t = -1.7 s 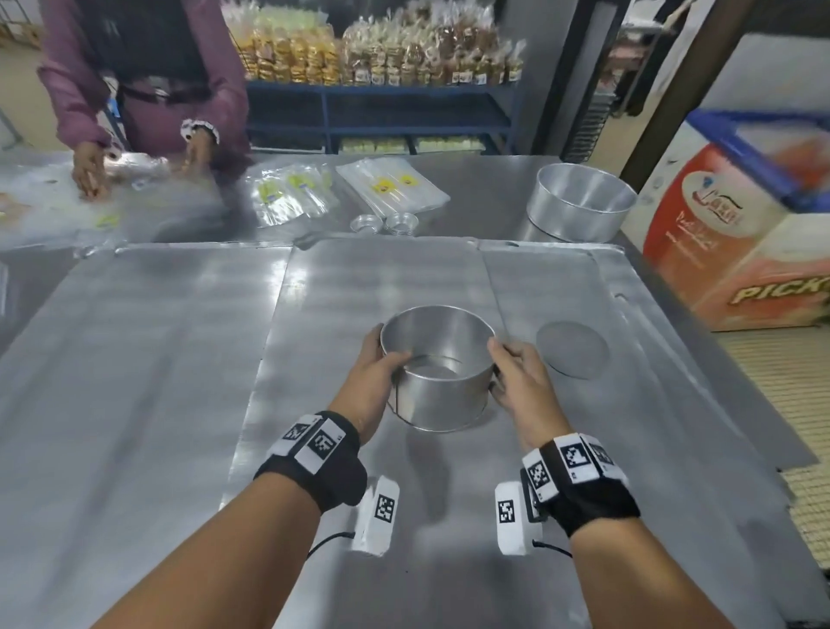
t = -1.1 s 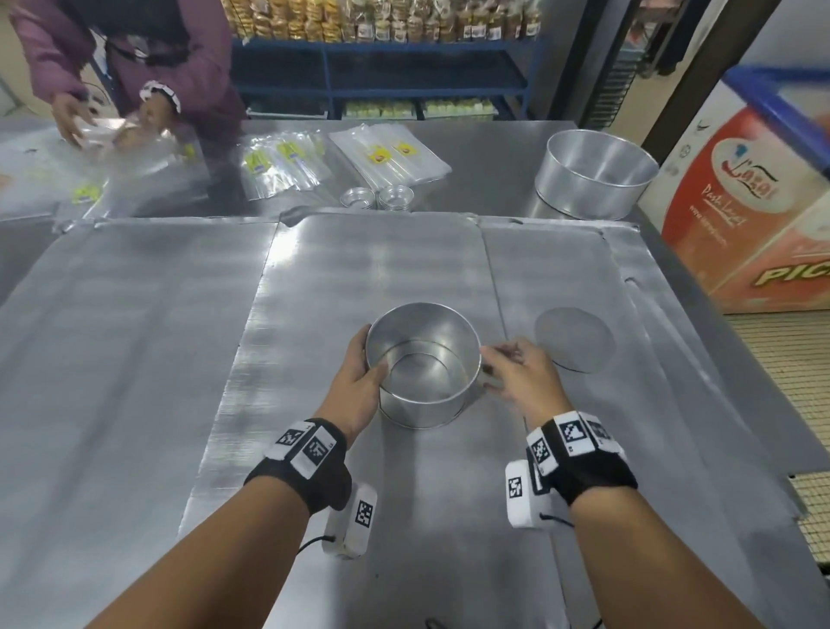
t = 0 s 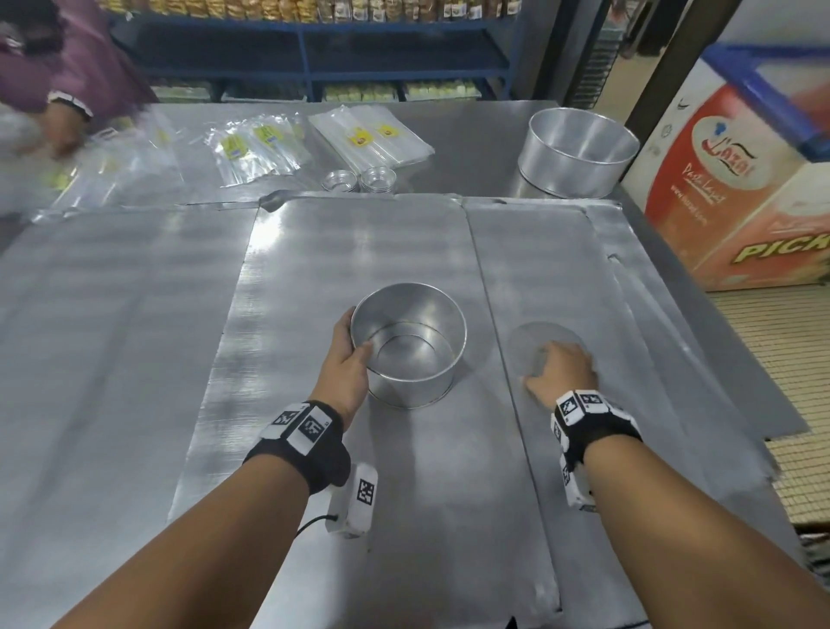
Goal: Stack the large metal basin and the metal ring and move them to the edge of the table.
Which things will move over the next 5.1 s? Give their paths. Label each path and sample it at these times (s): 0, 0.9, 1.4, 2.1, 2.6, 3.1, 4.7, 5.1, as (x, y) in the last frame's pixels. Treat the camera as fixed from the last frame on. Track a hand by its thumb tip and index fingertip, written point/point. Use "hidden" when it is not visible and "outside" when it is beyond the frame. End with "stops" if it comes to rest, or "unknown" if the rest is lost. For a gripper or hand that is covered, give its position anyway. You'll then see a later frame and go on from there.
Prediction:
small round metal ring mould: (410, 342) (409, 343) (410, 345) (409, 344) (426, 289) (481, 160) stops
flat round metal disc: (545, 353) (547, 349) (474, 253) (404, 354) (425, 296) (485, 155) hidden hidden
left hand: (370, 348)/(365, 308) (366, 349)/(362, 307) (371, 343)/(356, 307) (367, 349)/(362, 308) (387, 305)/(393, 263) (440, 181)/(446, 132) (442, 177)/(438, 181) (420, 269)/(414, 254)
right hand: (529, 381)/(543, 358) (545, 337)/(545, 310) (511, 241)/(514, 223) (462, 325)/(452, 292) (477, 303)/(471, 303) (512, 179)/(518, 173) (493, 177)/(501, 183) (471, 266)/(478, 267)

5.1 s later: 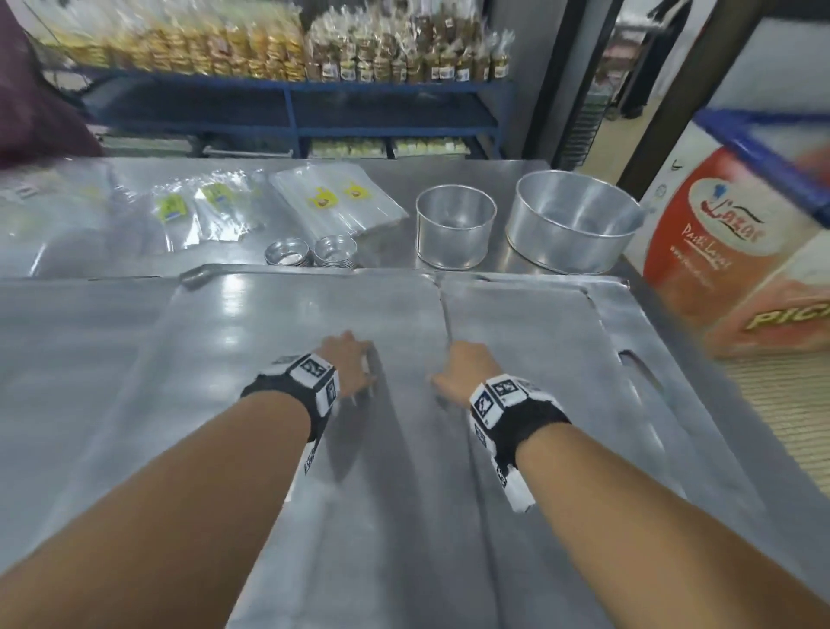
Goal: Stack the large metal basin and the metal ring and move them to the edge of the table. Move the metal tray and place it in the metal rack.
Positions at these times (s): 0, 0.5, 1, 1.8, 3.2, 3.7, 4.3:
large flat metal tray: (298, 434) (298, 434) (318, 465) (238, 521) (53, 594) (32, 525) (54, 504)
left hand: (374, 375)/(370, 349) outside/(180, 561) outside outside outside outside outside
right hand: (441, 372)/(452, 371) outside/(462, 582) outside outside outside outside outside

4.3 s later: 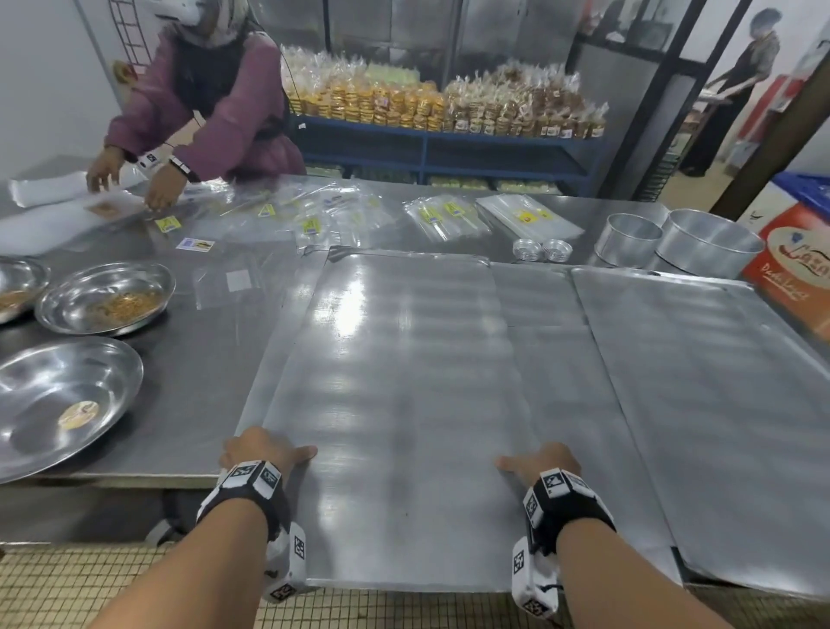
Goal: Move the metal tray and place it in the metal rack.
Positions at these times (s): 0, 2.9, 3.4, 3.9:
large flat metal tray: (406, 379) (447, 423) (667, 564) outside
left hand: (318, 437)/(282, 457) (288, 463)/(266, 464) (441, 502)/(411, 499) (626, 552)/(611, 538)
right hand: (496, 465)/(531, 472) (623, 580)/(614, 562) unknown

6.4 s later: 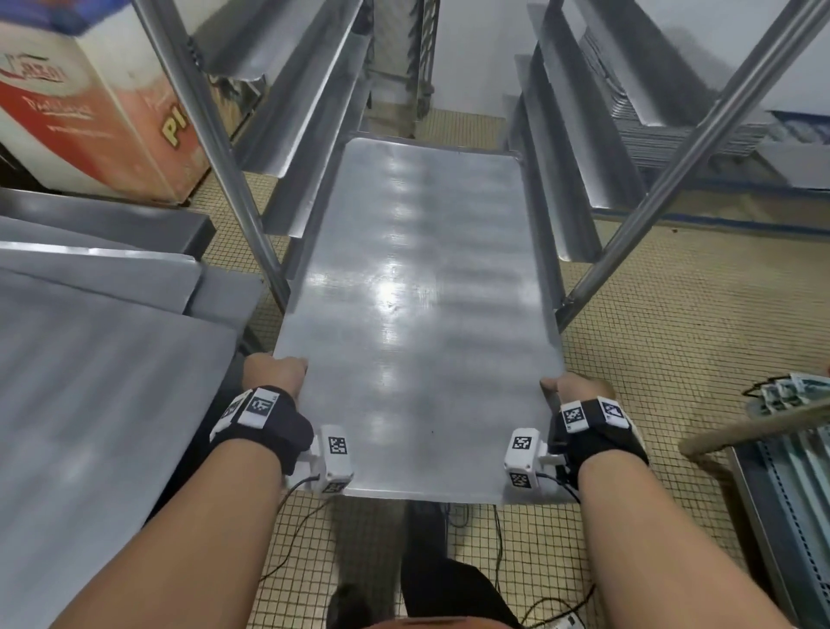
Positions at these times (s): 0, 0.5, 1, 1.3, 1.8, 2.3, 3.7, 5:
large flat metal tray: (425, 285) (440, 228) (433, 223) (423, 228) (419, 240) (431, 201) (439, 169) (304, 276)
left hand: (305, 365)/(297, 364) (313, 307)/(291, 313) (323, 292)/(302, 306) (344, 343)/(317, 297) (324, 386)/(348, 334) (333, 345)/(356, 294) (358, 325)/(357, 279) outside
right hand: (549, 382)/(564, 392) (538, 323)/(550, 334) (538, 314)/(543, 318) (508, 350)/(520, 335) (462, 410)/(469, 351) (473, 356)/(469, 310) (461, 316)/(464, 276) (157, 436)/(182, 357)

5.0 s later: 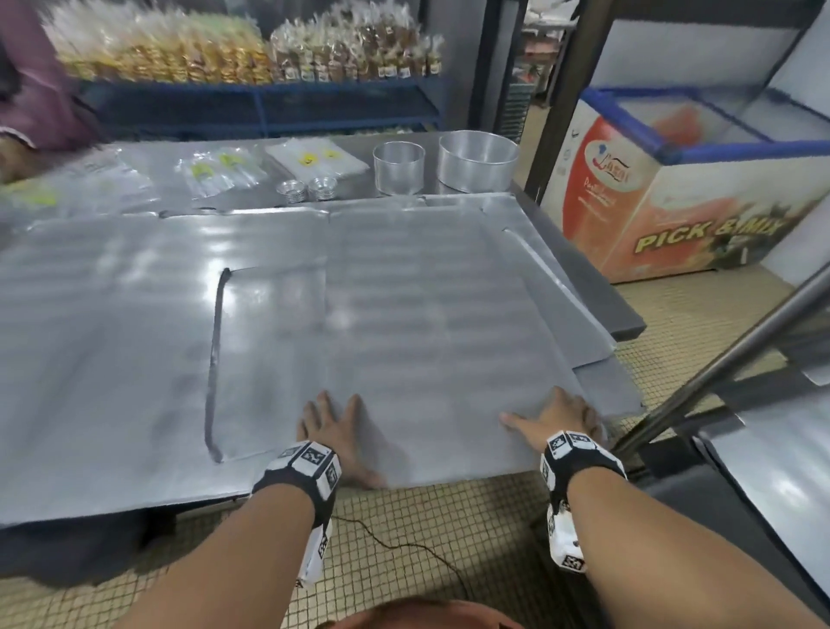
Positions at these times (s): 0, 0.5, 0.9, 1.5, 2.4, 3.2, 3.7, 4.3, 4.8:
large flat metal tray: (441, 324) (441, 324) (444, 332) (424, 358) (371, 375) (372, 359) (352, 377) (352, 395) (349, 397)
left hand: (382, 485)/(353, 399) (412, 507)/(362, 405) (378, 446)/(326, 427) (323, 471)/(285, 475) (206, 462)/(175, 454) (212, 387)/(185, 383) (179, 371)/(179, 359) (160, 391)/(135, 393) (145, 444)/(132, 439)
right hand: (503, 418)/(556, 393) (525, 428)/(585, 378) (529, 430)/(596, 376) (533, 425)/(575, 441) (435, 473)/(479, 487) (389, 458)/(445, 488) (309, 504)/(336, 549) (317, 509)/(370, 541) (352, 503)/(373, 541)

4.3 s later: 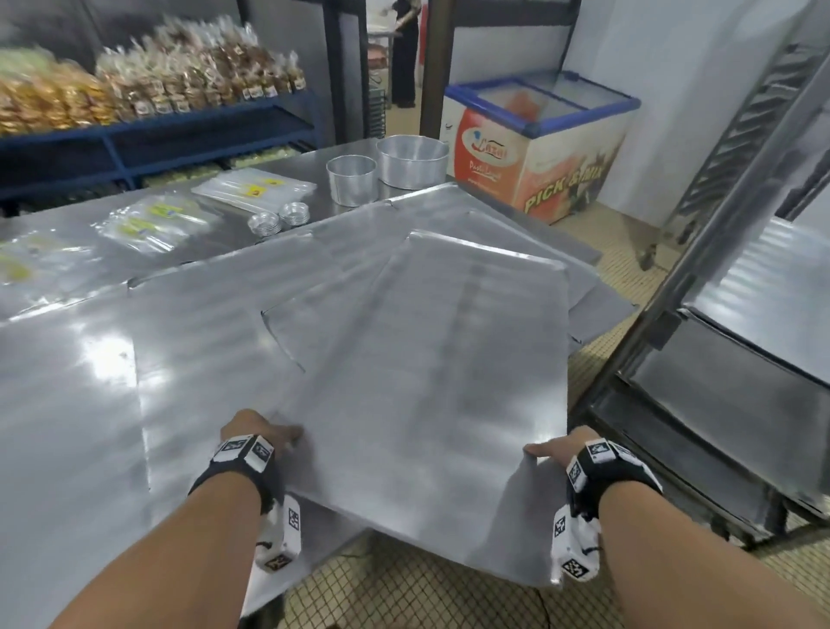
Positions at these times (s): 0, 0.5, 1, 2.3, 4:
large flat metal tray: (447, 376) (457, 384) (457, 376) (421, 317) (417, 385)
large flat metal tray: (318, 318) (318, 318) (318, 318) hidden (413, 389)
left hand: (304, 433)/(278, 446) (330, 480)/(302, 488) (328, 471)/(309, 481) (292, 340)/(280, 342) (284, 492)/(266, 500)
right hand: (520, 450)/(559, 457) (538, 435)/(574, 449) (528, 429)/(553, 446) (456, 370)/(494, 385) (491, 440)/(514, 454)

